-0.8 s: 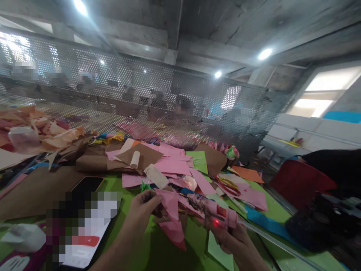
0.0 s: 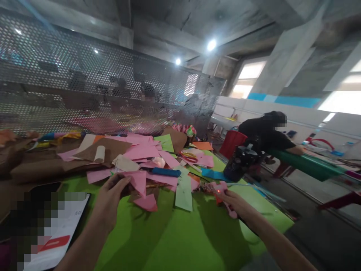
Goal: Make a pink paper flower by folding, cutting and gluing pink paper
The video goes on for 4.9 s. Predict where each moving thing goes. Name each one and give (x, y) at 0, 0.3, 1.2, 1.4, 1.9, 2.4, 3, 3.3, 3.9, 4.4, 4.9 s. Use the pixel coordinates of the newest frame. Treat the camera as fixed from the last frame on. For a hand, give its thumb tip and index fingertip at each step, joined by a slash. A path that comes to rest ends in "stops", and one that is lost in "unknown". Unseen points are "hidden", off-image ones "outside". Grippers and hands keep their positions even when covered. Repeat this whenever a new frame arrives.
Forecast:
folded pink paper triangle: (138, 181) (138, 179) (137, 177) (143, 182) (147, 180) (148, 180) (150, 181) stops
folded pink paper triangle: (147, 202) (147, 202) (159, 188) (151, 186) (152, 185) (152, 184) stops
left hand: (133, 177)/(129, 179) (133, 174)/(130, 177) (132, 173)/(131, 176) (136, 176)/(134, 179) (142, 178)/(141, 178) (143, 179)/(142, 178) stops

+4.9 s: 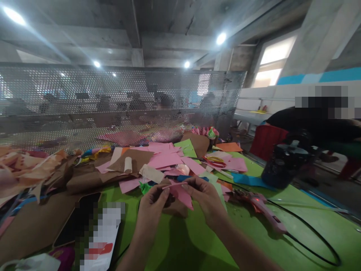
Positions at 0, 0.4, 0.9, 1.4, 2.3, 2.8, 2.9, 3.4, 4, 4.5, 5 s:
folded pink paper triangle: (179, 193) (179, 193) (179, 194) (182, 194) (187, 201) (187, 201) (188, 201) (189, 201) (188, 203) (187, 204) (185, 202)
folded pink paper triangle: (184, 198) (184, 198) (185, 199) (188, 200) (194, 209) (195, 209) (196, 210) (197, 209) (194, 212) (193, 211) (192, 209)
left hand: (170, 188)/(170, 187) (169, 187)/(167, 187) (170, 187)/(168, 188) (174, 191)/(171, 190) (180, 196)/(178, 199) stops
right hand: (182, 184)/(182, 185) (183, 184)/(183, 185) (180, 186)/(182, 186) (183, 186)/(184, 187) (184, 194)/(185, 194) (185, 194)/(186, 195) (185, 194)/(186, 196) (185, 193)/(187, 195) (183, 196)/(183, 195) stops

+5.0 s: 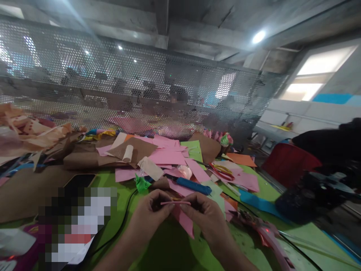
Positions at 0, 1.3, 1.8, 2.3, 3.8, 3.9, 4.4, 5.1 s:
left hand: (174, 204)/(171, 204) (171, 199)/(170, 200) (172, 200)/(173, 199) (171, 201)/(173, 198) (170, 198)/(169, 200) (170, 198)/(169, 200) (172, 203)/(171, 204) (170, 203)/(171, 203)
right hand: (180, 204)/(182, 205) (182, 199)/(185, 201) (179, 201)/(181, 197) unknown

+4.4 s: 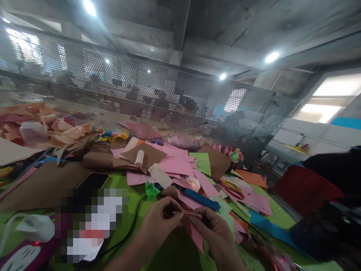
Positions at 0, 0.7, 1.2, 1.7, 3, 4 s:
right hand: (190, 215)/(190, 217) (191, 215)/(191, 217) (191, 215)/(192, 219) (194, 212)/(195, 218) (195, 210)/(195, 216) (191, 214)/(192, 217)

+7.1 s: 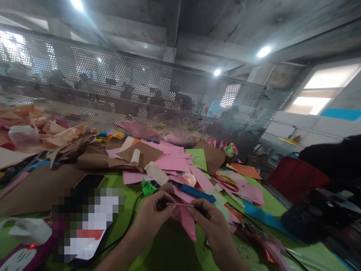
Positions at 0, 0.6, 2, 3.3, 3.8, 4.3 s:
folded pink paper triangle: (183, 215) (183, 218) (172, 212) (167, 204) (167, 205) (168, 209)
folded pink paper triangle: (189, 225) (188, 228) (172, 219) (167, 209) (166, 210) (168, 215)
wooden pencil: hidden hidden hidden (188, 203) (204, 210) (219, 199)
left hand: (175, 205)/(174, 206) (178, 210)/(179, 209) (175, 201)/(174, 199) (171, 194)/(171, 193) (171, 194)/(171, 193) (174, 200)/(176, 194)
right hand: (189, 205)/(188, 209) (186, 207)/(186, 210) (185, 212)/(185, 210) (196, 208)/(192, 211) (202, 201)/(195, 198) (219, 195)/(209, 197)

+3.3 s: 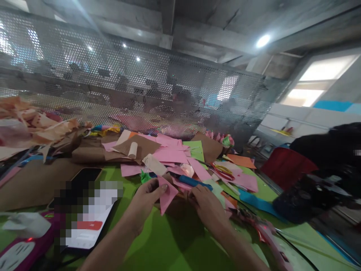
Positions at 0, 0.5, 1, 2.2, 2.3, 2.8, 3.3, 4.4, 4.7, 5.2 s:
folded pink paper triangle: (166, 194) (166, 195) (168, 199) (169, 204) (169, 204) (170, 204) (170, 204) (169, 202) stops
folded pink paper triangle: (166, 199) (166, 199) (167, 204) (169, 209) (169, 209) (170, 210) (170, 210) (169, 208) stops
wooden pencil: (187, 193) (203, 198) (218, 188) (210, 193) stops
left hand: (170, 184)/(170, 183) (171, 185)/(171, 183) (174, 190)/(175, 185) (176, 194)/(178, 190) (177, 193)/(178, 190) (177, 194)/(179, 190) (177, 194)/(179, 191) (175, 193)/(175, 191) stops
right hand: (194, 197)/(191, 200) (201, 190)/(194, 187) (218, 184)/(207, 186) (213, 186)/(204, 191) (213, 186)/(204, 191) (212, 186)/(203, 191) (212, 186)/(203, 191) (212, 187)/(203, 194) stops

